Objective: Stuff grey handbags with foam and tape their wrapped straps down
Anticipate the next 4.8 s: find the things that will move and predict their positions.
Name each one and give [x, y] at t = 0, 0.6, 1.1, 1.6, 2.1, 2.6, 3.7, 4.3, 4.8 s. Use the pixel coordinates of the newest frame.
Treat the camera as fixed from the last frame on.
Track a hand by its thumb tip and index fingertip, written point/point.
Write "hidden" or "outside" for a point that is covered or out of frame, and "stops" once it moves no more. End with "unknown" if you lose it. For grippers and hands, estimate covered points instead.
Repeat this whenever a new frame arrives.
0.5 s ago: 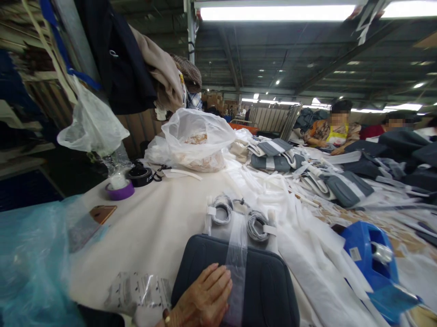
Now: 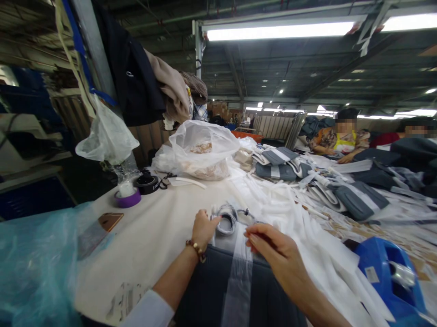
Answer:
dark grey handbag with wrapped straps: [236, 286] [235, 275] [236, 280] [239, 284] [240, 288] [239, 297] [236, 286] [238, 282] [236, 279]
left hand: [217, 216]/[210, 213] [225, 219]/[221, 219] [225, 220]/[220, 223] [226, 225]/[219, 226] [226, 224]/[221, 228] [225, 229]/[220, 231] [221, 232]/[215, 230] [266, 238]/[267, 239] [280, 234]/[268, 229]
right hand: [251, 236]/[244, 236] [202, 208]/[213, 211] [207, 211]/[214, 209] [209, 210]/[213, 206] [209, 214]/[214, 211] [211, 213]/[214, 210] [214, 207]/[217, 207] [273, 223]/[278, 232] [266, 220]/[270, 226]

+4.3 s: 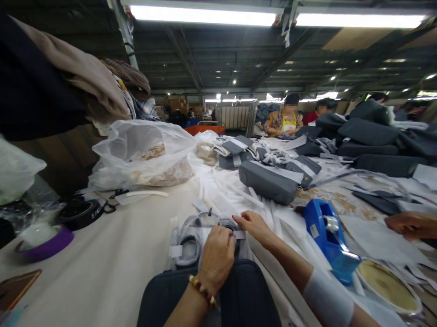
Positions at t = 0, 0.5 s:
left hand: [228, 236]/[230, 236] [242, 225]/[230, 225]

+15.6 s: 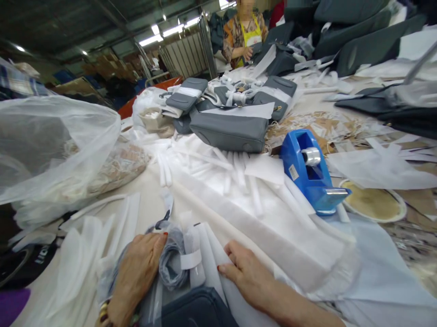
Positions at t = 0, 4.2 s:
dark grey handbag with wrapped straps: [191, 309] outside
right hand: [223, 268]/[226, 264] outside

